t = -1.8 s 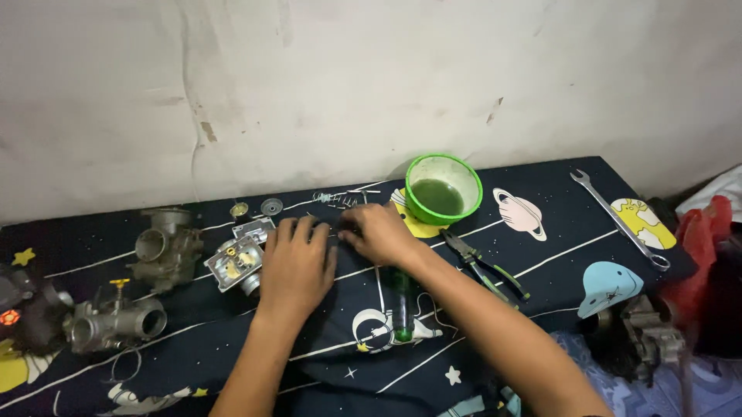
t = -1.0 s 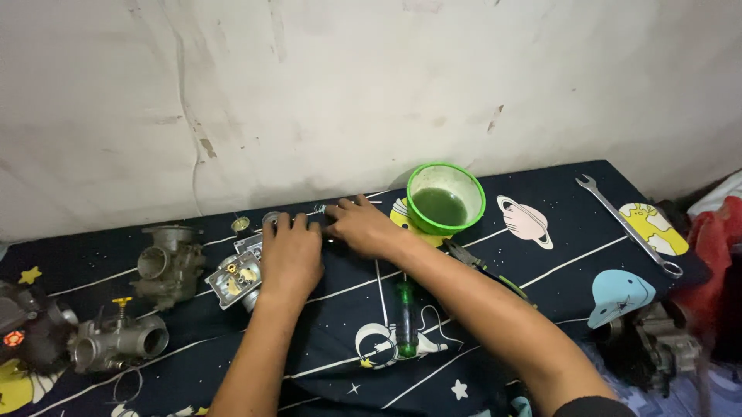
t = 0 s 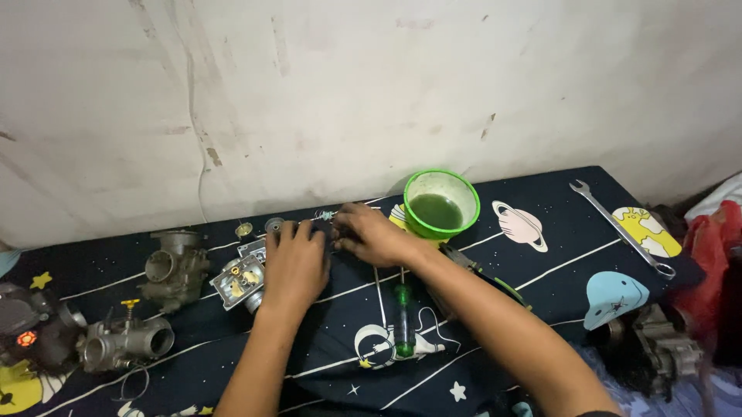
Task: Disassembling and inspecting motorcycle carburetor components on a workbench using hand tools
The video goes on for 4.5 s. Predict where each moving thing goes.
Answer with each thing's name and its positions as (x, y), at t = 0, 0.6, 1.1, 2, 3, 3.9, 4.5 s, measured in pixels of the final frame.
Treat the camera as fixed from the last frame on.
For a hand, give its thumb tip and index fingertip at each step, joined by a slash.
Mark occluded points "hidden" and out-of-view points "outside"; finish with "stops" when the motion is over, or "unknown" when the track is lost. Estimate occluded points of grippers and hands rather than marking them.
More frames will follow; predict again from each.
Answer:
tiny metal float needle valve: (333, 241) (317, 254) (284, 272) (224, 279) hidden hidden hidden
left hand: (324, 257)/(320, 244) (315, 270)/(313, 259) (282, 284)/(281, 276) (227, 287)/(226, 277) (225, 282)/(226, 266) (223, 288)/(219, 268) (228, 289)/(221, 267)
right hand: (341, 244)/(331, 229) (322, 265)/(326, 253) (287, 282)/(288, 273) (227, 280)/(232, 273) (241, 261)/(236, 252) (243, 260)/(230, 250) (239, 263)/(225, 254)

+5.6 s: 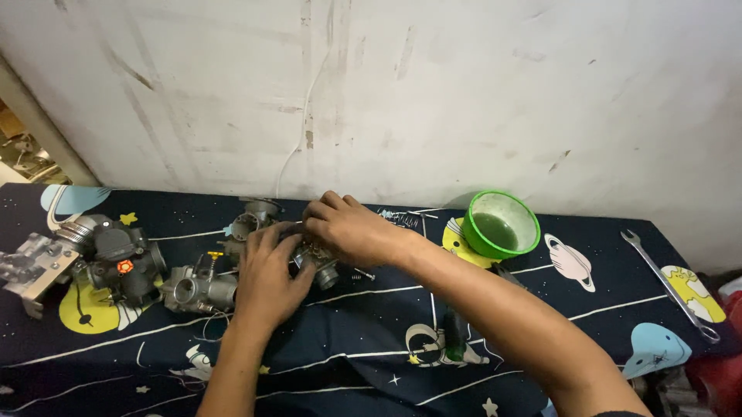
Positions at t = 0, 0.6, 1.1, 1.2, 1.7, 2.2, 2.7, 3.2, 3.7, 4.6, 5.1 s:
black carburetor float with metal hinge: hidden hidden hidden hidden hidden (376, 231) (377, 228) (381, 226) (402, 225) (472, 223) (503, 220)
left hand: (311, 262)/(302, 240) (311, 264)/(305, 237) (342, 246)/(332, 229) (348, 249)/(342, 226) (360, 237)/(356, 230) (362, 229)/(359, 229) (361, 228)/(360, 232) (365, 233)/(368, 226) (391, 246)/(389, 219) (460, 236)/(461, 215) (495, 230)/(491, 213)
right hand: (326, 240)/(311, 228) (328, 239)/(319, 231) (350, 234)/(345, 219) (361, 236)/(355, 217) (385, 245)/(383, 226) (385, 248)/(382, 229) (385, 248)/(383, 228) (390, 249)/(390, 228) (413, 248)/(418, 232) (490, 235)/(497, 225) (521, 232)/(526, 225)

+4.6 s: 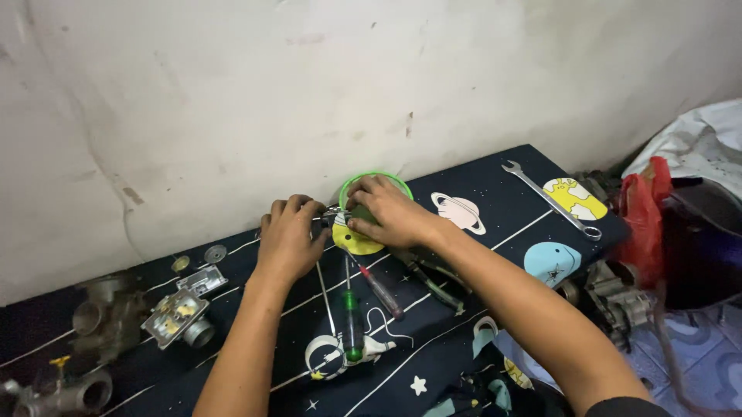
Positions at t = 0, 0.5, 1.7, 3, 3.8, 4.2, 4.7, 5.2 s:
black carburetor float with metal hinge: (332, 218) (365, 202) (368, 209) hidden hidden (374, 201) (372, 182) (375, 182)
left hand: (326, 235)/(322, 212) (360, 216)/(355, 199) (366, 212)/(362, 209) (363, 221)/(341, 207) (366, 215)/(339, 202) (379, 204)/(362, 204) (375, 196)/(361, 184) (376, 197)/(361, 184)
right hand: (349, 224)/(356, 211) (384, 208)/(389, 199) (374, 211)/(378, 207) (382, 214)/(381, 203) (380, 197)/(378, 193) (381, 194)/(388, 187) (385, 182)/(394, 177) (388, 184)/(397, 179)

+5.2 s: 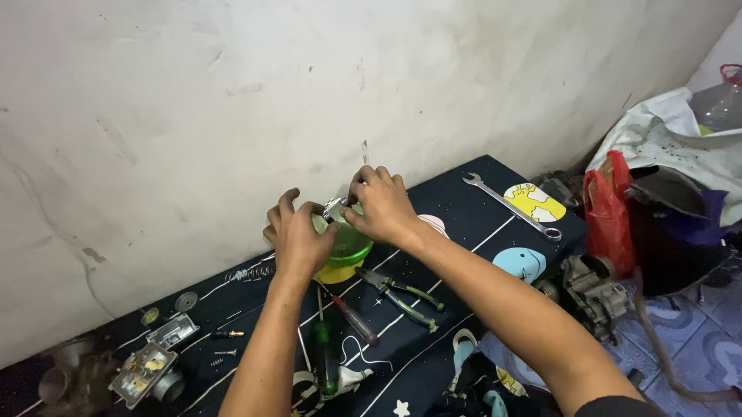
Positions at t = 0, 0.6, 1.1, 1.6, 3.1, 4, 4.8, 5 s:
black carburetor float with metal hinge: (335, 212) (290, 241) (216, 297) (144, 346) (131, 360) (98, 372) (84, 374) (85, 368)
left hand: (337, 227)/(322, 215) (295, 259)/(280, 248) (220, 320)/(205, 303) (155, 362)/(134, 346) (145, 383)/(128, 365) (98, 400)/(81, 387) (85, 404)/(70, 392) (84, 397)/(75, 387)
right hand: (348, 213)/(357, 207) (305, 242)/(311, 230) (234, 303)/(232, 282) (157, 349)/(155, 326) (143, 358)/(135, 346) (123, 356)/(114, 355) (123, 355)/(113, 359) (113, 361)/(116, 358)

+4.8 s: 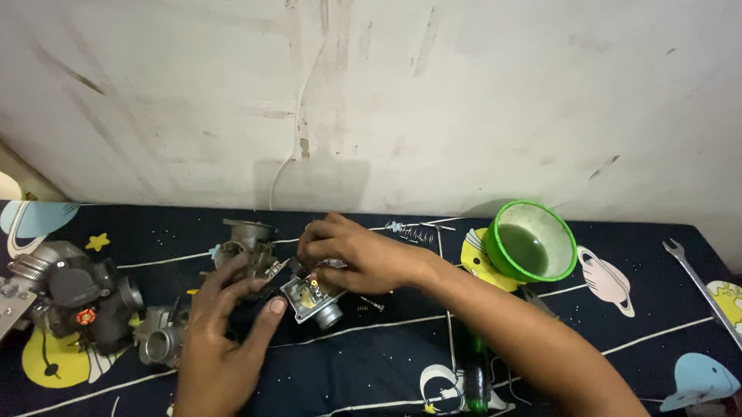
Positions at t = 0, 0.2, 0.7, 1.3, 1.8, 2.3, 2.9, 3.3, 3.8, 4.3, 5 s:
black carburetor float with metal hinge: (282, 273) (283, 267) (292, 266) (311, 254) (315, 250) (318, 253) (324, 255) (325, 255) (327, 256) (328, 255) (324, 263)
left hand: (277, 305)/(265, 285) (277, 297)/(265, 280) (282, 294)/(274, 271) (302, 281)/(286, 254) (294, 279)/(296, 258) (296, 271)/(310, 258) (304, 273)/(315, 260) (306, 273)/(316, 260) (308, 277)/(314, 262) (308, 280)/(310, 259) (312, 287)/(302, 264)
right hand: (319, 273)/(308, 271) (312, 276)/(309, 271) (316, 266)/(317, 261) (327, 259)/(323, 245) (329, 258)/(334, 229) (335, 257)/(340, 217) (340, 260)/(342, 213) (340, 261)/(344, 212) (340, 258)/(345, 212) (340, 257)/(348, 214) (346, 277)/(335, 246)

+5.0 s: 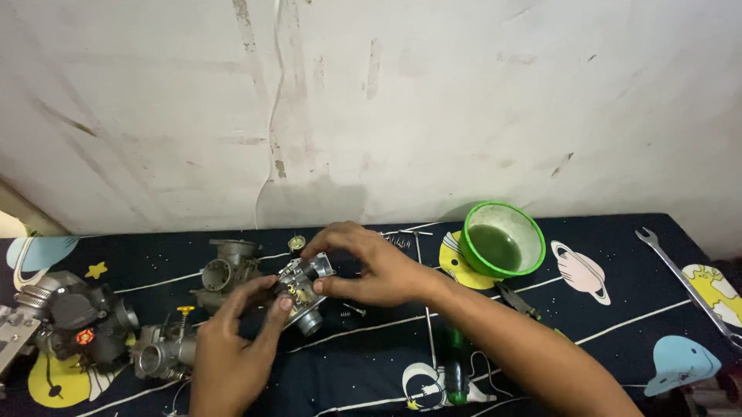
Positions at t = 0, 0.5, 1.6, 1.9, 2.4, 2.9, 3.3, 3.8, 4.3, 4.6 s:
black carburetor float with metal hinge: (296, 278) (291, 290) (289, 293) (289, 294) (291, 295) stops
left hand: (287, 302)/(278, 281) (291, 315)/(277, 290) (291, 320)/(274, 296) (291, 322)/(275, 297) (293, 323)/(277, 298) (292, 321)/(278, 299) (290, 319)/(277, 296) (304, 320)/(281, 287) (354, 288)/(356, 277) (355, 283)/(354, 274)
right hand: (315, 289)/(304, 261) (311, 296)/(301, 271) (312, 298)/(299, 277) (312, 301)/(301, 280) (313, 302)/(302, 284) (335, 279)/(328, 264) (372, 282)/(365, 269) (380, 274)/(365, 263) (388, 275)/(381, 263) (389, 284)/(381, 262)

